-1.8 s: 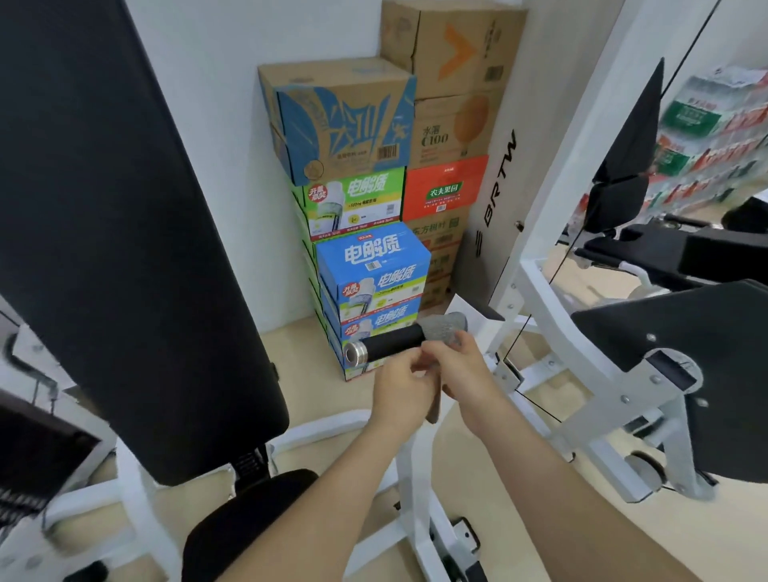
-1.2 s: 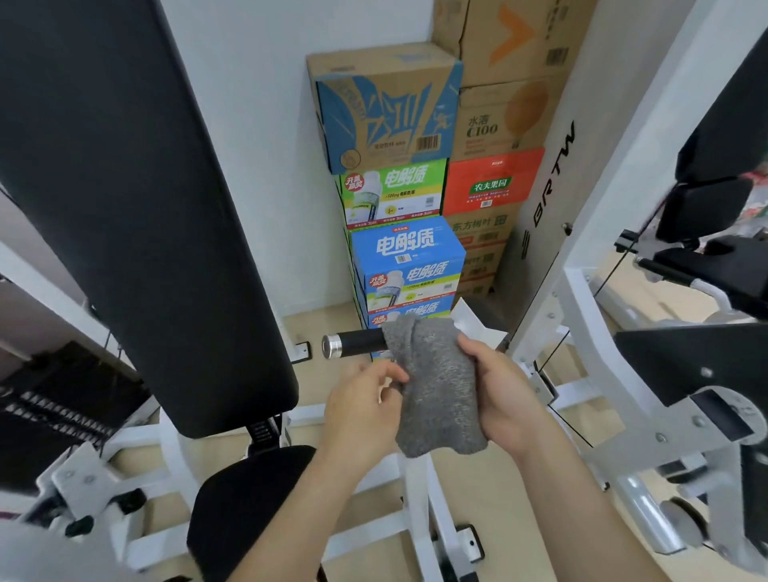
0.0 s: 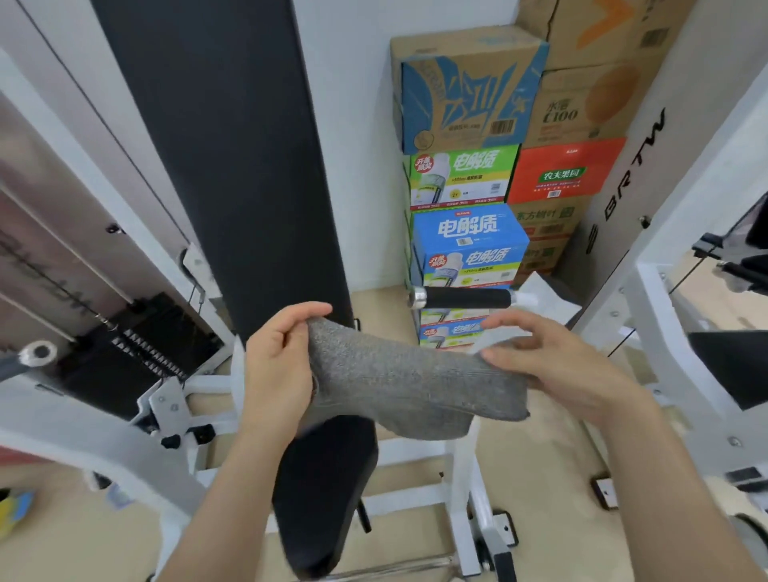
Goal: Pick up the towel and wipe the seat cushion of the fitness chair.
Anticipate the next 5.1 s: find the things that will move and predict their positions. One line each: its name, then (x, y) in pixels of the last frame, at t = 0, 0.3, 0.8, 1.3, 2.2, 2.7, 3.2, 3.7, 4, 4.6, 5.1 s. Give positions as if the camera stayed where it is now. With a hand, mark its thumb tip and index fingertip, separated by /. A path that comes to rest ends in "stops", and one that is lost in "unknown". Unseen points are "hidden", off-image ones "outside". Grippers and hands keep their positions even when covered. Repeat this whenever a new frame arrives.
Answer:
gray towel: (414, 384) (300, 406) (261, 466) (304, 490) (312, 439) (316, 431) (327, 439) (317, 439) (292, 447) (298, 440) (296, 451)
left hand: (296, 319)/(331, 308) (230, 411)/(237, 370) (184, 451)/(193, 450) (307, 516)/(307, 490) (313, 423)/(310, 403) (316, 415)/(312, 397) (338, 428)/(337, 407) (320, 434)/(318, 412) (280, 444)/(276, 426) (269, 440)/(262, 433) (268, 448)/(266, 448)
right hand: (473, 356)/(475, 329) (398, 388)/(396, 379) (331, 422)/(332, 431) (311, 516)/(316, 489) (316, 422)/(323, 402) (321, 414)/(330, 396) (343, 426)/(358, 407) (324, 433)/(338, 415) (286, 441)/(292, 419) (274, 437)/(277, 417) (273, 449)/(272, 430)

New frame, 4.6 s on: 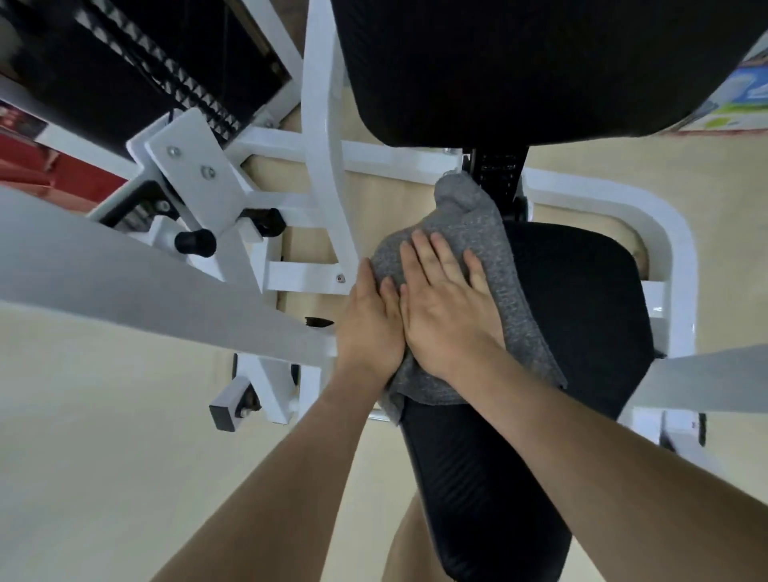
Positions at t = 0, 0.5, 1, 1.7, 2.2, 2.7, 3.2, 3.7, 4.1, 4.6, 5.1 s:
gray towel: (462, 300) (463, 329) (458, 285) (550, 301) (548, 293) (584, 307) (546, 394) (569, 388) (545, 398) (514, 553) (554, 424)
left hand: (390, 278)/(371, 256) (389, 297)/(381, 290) (411, 218)/(416, 237) (613, 239)/(595, 235) (557, 228)/(547, 220) (667, 258)/(624, 265) (653, 388)/(629, 390) (669, 391)/(631, 389) (642, 402)/(612, 398) outside (659, 435)/(600, 406)
right hand: (405, 279)/(409, 234) (405, 309)/(399, 262) (421, 247)/(420, 220) (620, 248)/(596, 258) (564, 196)/(552, 231) (672, 284)/(618, 292) (623, 410)/(599, 383) (614, 400)/(604, 390) (598, 427)/(582, 426) outside/(552, 580) (619, 461)/(582, 431)

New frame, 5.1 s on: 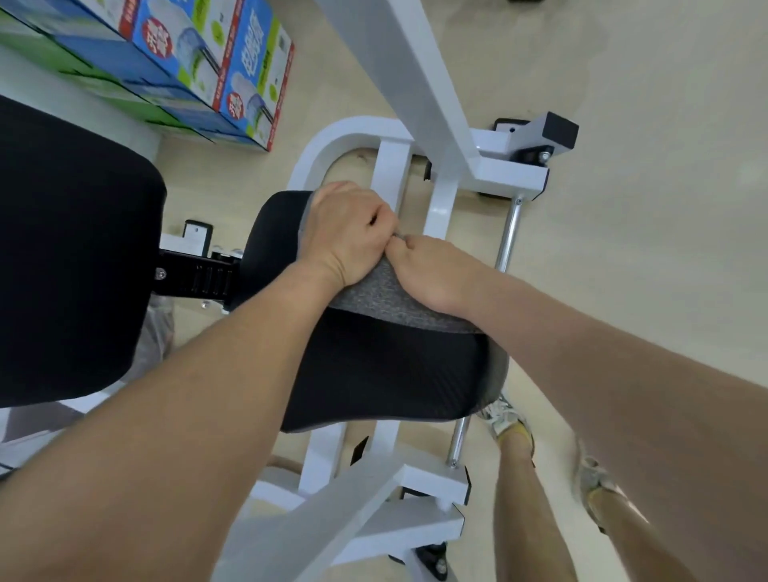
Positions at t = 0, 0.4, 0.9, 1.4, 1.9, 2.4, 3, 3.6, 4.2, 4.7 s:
gray towel: (382, 278) (423, 344) (414, 317) (388, 294) (413, 342) (366, 384) (355, 408) (334, 395) (280, 367) (266, 350)
left hand: (385, 204)/(387, 234) (482, 290)/(480, 318) (418, 224)/(422, 256) (430, 273)/(440, 253) (475, 378)/(402, 368) (400, 450)/(388, 399) (415, 422)/(380, 413) (306, 444)/(313, 414) (244, 390)/(264, 398) (245, 337)/(233, 323)
right hand: (395, 239)/(392, 256) (475, 365)/(467, 303) (427, 269)/(413, 276) (445, 329)/(425, 277) (549, 397)/(477, 355) (443, 426)/(421, 435) (431, 397)/(387, 421) (297, 442)/(307, 434) (222, 400)/(240, 385) (226, 322)/(195, 334)

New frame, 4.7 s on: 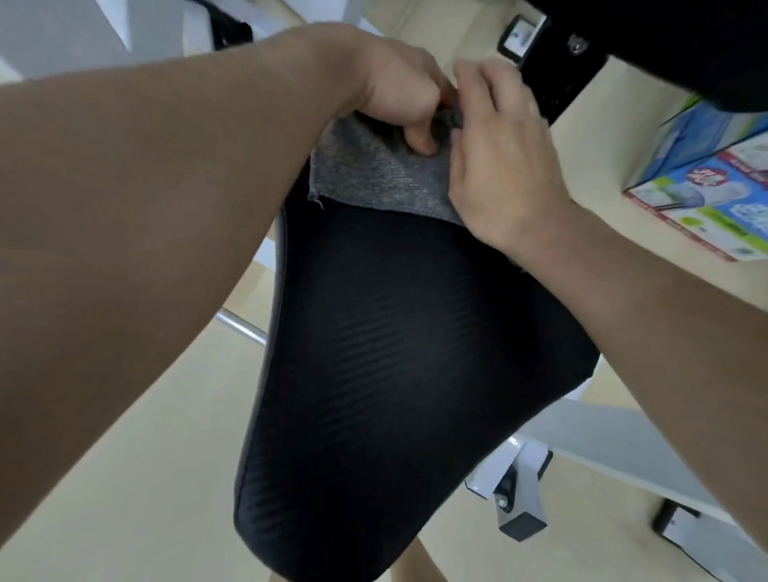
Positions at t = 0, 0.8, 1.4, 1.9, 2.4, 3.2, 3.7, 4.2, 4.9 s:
gray towel: (402, 174) (494, 212) (400, 181) (558, 239) (544, 294) (528, 362) (433, 438) (348, 501) hidden
left hand: (432, 154)/(456, 136) (548, 169)/(524, 174) (403, 119)/(412, 105) (615, 282)/(597, 257) (637, 248)/(612, 224) (482, 439)/(500, 347) (325, 520)/(271, 421) (161, 557)/outside unknown
right hand: (463, 132)/(461, 74) (557, 188)/(546, 191) (408, 119)/(411, 98) (594, 297)/(567, 306) (601, 250)/(583, 231) (464, 411)/(515, 377) (458, 525)/(427, 476) (371, 578)/(398, 521) unknown

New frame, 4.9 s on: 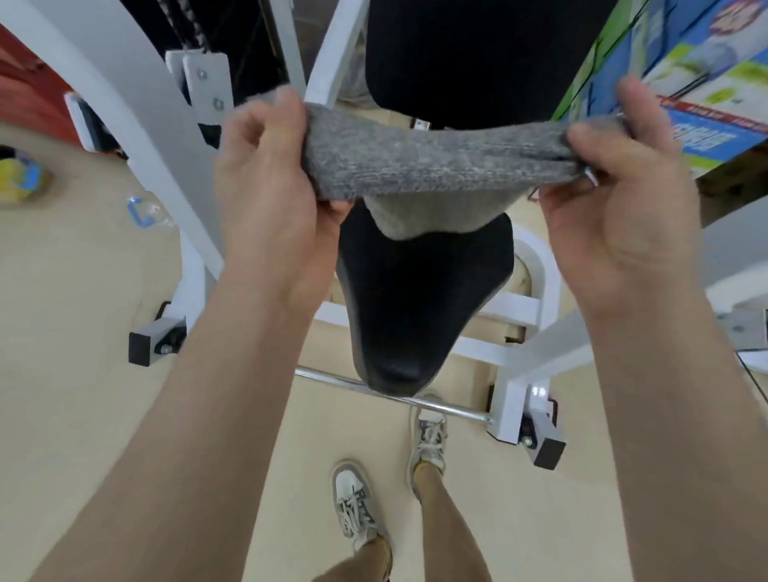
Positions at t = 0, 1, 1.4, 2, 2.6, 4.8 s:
gray towel: (442, 170) (413, 266) (388, 267) (374, 284) (359, 196) (461, 323)
left hand: (295, 101)/(300, 130) (383, 264)/(359, 242) (357, 306)/(363, 317) (345, 315)/(371, 324) (325, 230)/(341, 228) (472, 361)/(457, 375)
right hand: (562, 141)/(603, 82) (423, 261)/(425, 229) (364, 293)/(340, 264) (348, 307)/(322, 287) (320, 211)/(307, 213) (434, 377)/(438, 374)

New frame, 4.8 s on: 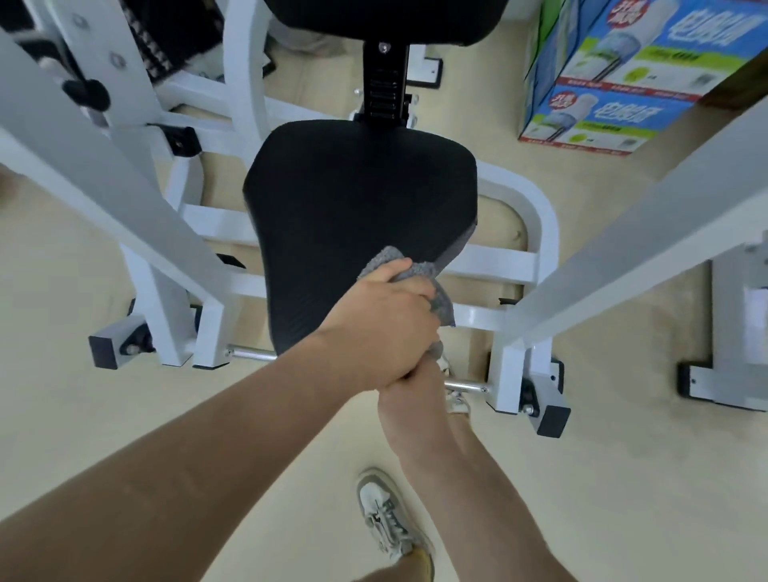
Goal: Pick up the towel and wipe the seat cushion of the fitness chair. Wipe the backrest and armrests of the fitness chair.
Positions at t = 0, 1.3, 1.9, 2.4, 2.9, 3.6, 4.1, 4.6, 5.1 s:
gray towel: (410, 294) outside hidden hidden hidden hidden hidden hidden outside
left hand: (424, 341)/(413, 357) outside unknown
right hand: (384, 364)/(381, 362) outside unknown

